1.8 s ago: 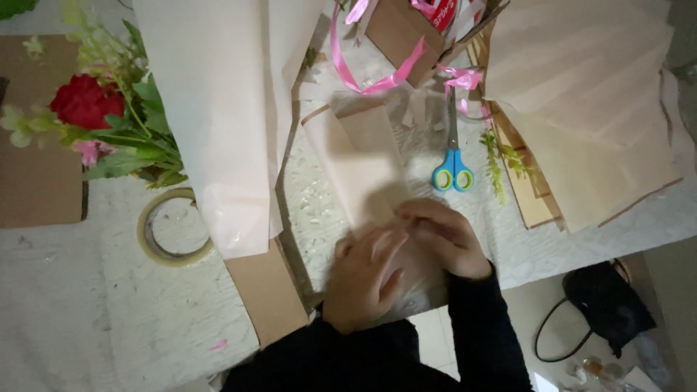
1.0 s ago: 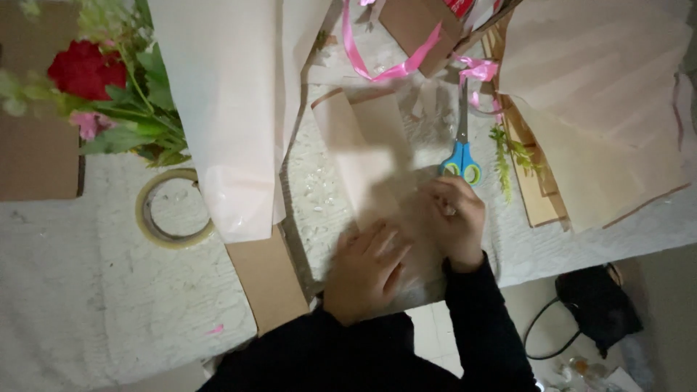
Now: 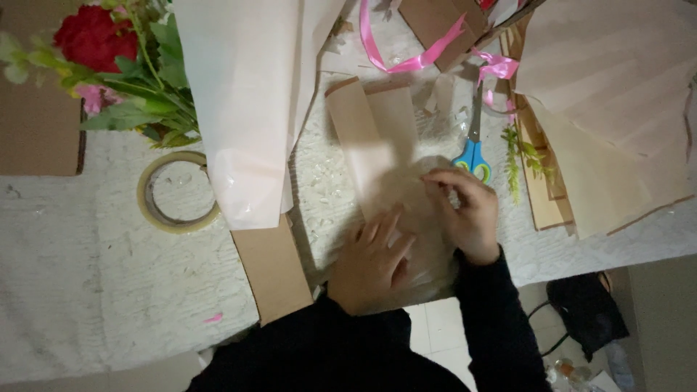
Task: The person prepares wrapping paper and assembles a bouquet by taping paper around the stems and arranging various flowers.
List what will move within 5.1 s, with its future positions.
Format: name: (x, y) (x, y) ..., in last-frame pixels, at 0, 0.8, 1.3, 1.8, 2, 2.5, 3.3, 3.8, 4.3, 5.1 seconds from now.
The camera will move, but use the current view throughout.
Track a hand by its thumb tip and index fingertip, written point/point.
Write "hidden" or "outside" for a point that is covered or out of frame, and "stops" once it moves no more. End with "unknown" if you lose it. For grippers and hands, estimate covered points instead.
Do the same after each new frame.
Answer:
folded pale pink wrapping paper sheet: (389, 182) (387, 182) (389, 183) (388, 181) (388, 182) (390, 179) (252, 142) (198, 65) (218, 85) (217, 80)
left hand: (405, 261)/(412, 237) (405, 259)/(414, 233) (406, 261)/(411, 234) (409, 258)/(409, 232) (406, 258)/(407, 233) (419, 277)/(427, 262) (254, 303)/(192, 211) (246, 217)/(118, 128) (215, 180)/(159, 147) (222, 175)/(194, 161)
right hand: (430, 183)/(426, 179) (401, 203)/(398, 196) (408, 201)/(400, 172) (401, 206)/(398, 173) (397, 207)/(393, 171) (404, 202)/(418, 160) (277, 202)/(294, 133) (256, 160)/(254, 125) (264, 136)/(299, 97) (266, 160)/(269, 115)

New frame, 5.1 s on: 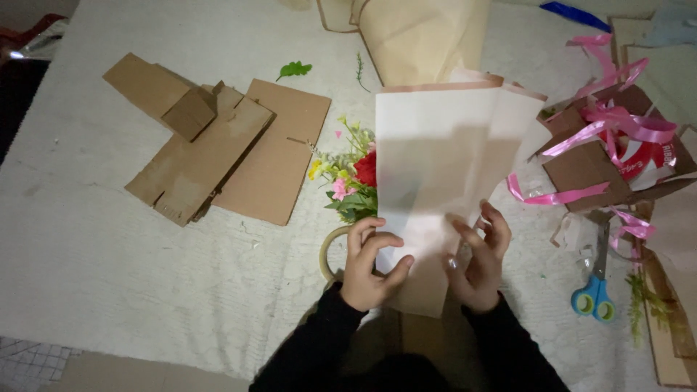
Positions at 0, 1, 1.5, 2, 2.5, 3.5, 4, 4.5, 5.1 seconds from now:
folded pale pink wrapping paper sheet: (428, 194) (431, 194) (431, 195) (425, 190) (429, 192) (434, 186) (423, 208) stops
roll of clear tape: (343, 254) (343, 254) (343, 254) (343, 254) (350, 255) (406, 259) (421, 243) (447, 272) (450, 270)
left hand: (410, 257)/(398, 244) (408, 259)/(395, 242) (406, 256)/(398, 235) (407, 256)/(401, 232) (343, 254)/(343, 230) (386, 252)/(411, 248) (398, 237)/(426, 231) (435, 261)/(459, 266) (459, 286)/(451, 271)
right hand: (445, 254)/(457, 224) (442, 258)/(457, 221) (443, 256)/(455, 219) (438, 309)/(426, 271) (434, 299)/(424, 269) (443, 289)/(433, 266) (467, 271)/(450, 247) (477, 286)/(452, 275) (480, 282)/(479, 296)

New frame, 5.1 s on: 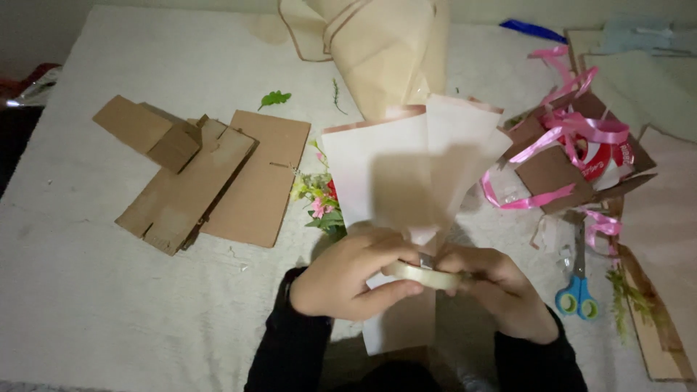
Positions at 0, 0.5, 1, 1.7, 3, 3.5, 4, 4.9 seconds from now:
roll of clear tape: (423, 273) (424, 265) (428, 254) (434, 262) (433, 273) (449, 277) (442, 263) (445, 268)
left hand: (422, 287)/(417, 274) (413, 267)/(415, 264) (423, 293)/(437, 260) (404, 288)/(415, 275) (411, 266)/(409, 284) (432, 262)/(414, 286) (391, 229)/(386, 263) (394, 231)/(400, 263)
right hand: (448, 283)/(449, 296) (473, 283)/(447, 272) (466, 275)/(442, 266) (489, 285)/(456, 271) (460, 289)/(474, 285) (453, 285)/(483, 300) (454, 283)/(491, 292) (474, 304)/(487, 288)

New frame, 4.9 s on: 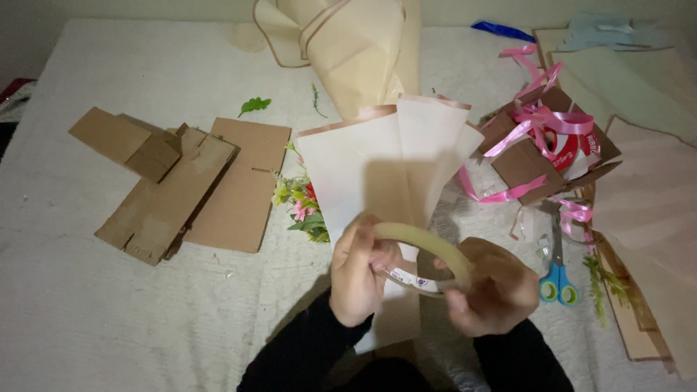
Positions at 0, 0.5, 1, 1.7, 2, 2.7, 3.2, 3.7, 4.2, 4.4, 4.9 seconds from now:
roll of clear tape: (419, 259) (426, 261) (421, 255) (430, 253) (431, 270) (432, 266) (420, 253) (431, 274) (420, 293) (416, 285) (419, 269)
left hand: (369, 226)/(377, 257) (383, 229)/(410, 230) (370, 218)/(396, 237) (389, 233)/(413, 231) (395, 246)/(410, 271) (396, 240)/(397, 267) (364, 218)/(374, 256) (392, 259)/(414, 262) (395, 288)/(405, 281) (388, 274)/(385, 271) (380, 257)/(369, 259)
right hand: (449, 293)/(461, 277) (437, 277)/(473, 290) (438, 281)/(469, 278) (447, 261)/(477, 280) (441, 283)/(473, 295) (445, 271)/(483, 288) (442, 271)/(478, 291) (449, 283)/(474, 286) (437, 299)/(467, 299) (443, 291)/(461, 283) (453, 290)/(470, 277)

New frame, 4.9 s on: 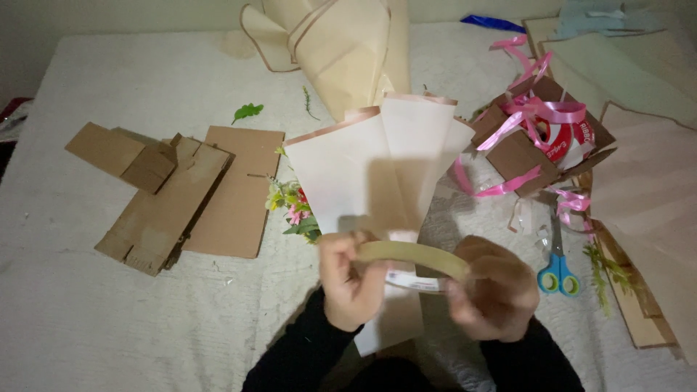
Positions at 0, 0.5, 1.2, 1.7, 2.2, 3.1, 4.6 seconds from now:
roll of clear tape: (412, 267) (425, 282) (420, 284) (417, 279) (409, 273) (420, 275) (393, 271)
left hand: (373, 257)/(361, 259) (409, 270)/(412, 270) (405, 278)/(395, 273) (401, 272)/(386, 262) (391, 257)/(369, 255) (398, 258)/(388, 251) (361, 268)/(366, 254)
right hand: (447, 286)/(462, 272) (446, 310)/(455, 287) (442, 294)/(457, 283) (444, 289)/(452, 271) (439, 285)/(449, 266) (447, 281)/(472, 288) (442, 282)/(421, 268)

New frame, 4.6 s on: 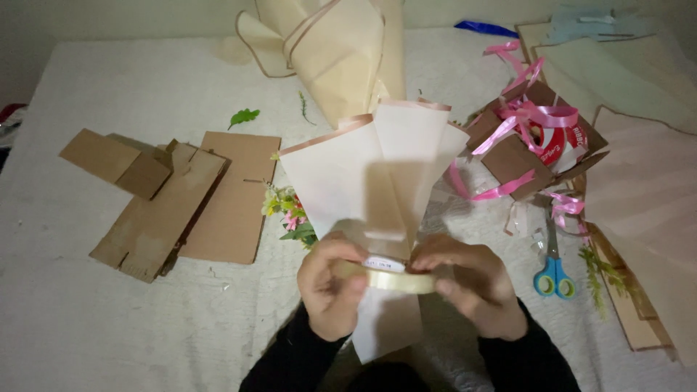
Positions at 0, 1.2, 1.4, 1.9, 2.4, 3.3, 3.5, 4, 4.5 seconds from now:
roll of clear tape: (390, 274) (398, 272) (402, 265) (412, 274) (422, 285) (420, 266) (428, 271) (419, 258) (411, 264)
left hand: (358, 272)/(363, 257) (345, 262)/(353, 261) (355, 257)/(367, 253) (432, 306)/(394, 307) (396, 304)/(391, 309) (396, 308)/(390, 303) (391, 308)/(407, 297) (395, 303)/(410, 288) (389, 305)/(401, 296)
right hand: (439, 285)/(418, 271) (446, 274)/(434, 268) (451, 278)/(441, 273) (449, 290)/(440, 280) (456, 278)/(441, 273) (435, 293)/(429, 277) (453, 293)/(445, 271) (451, 279)/(447, 260) (456, 271)/(444, 266)

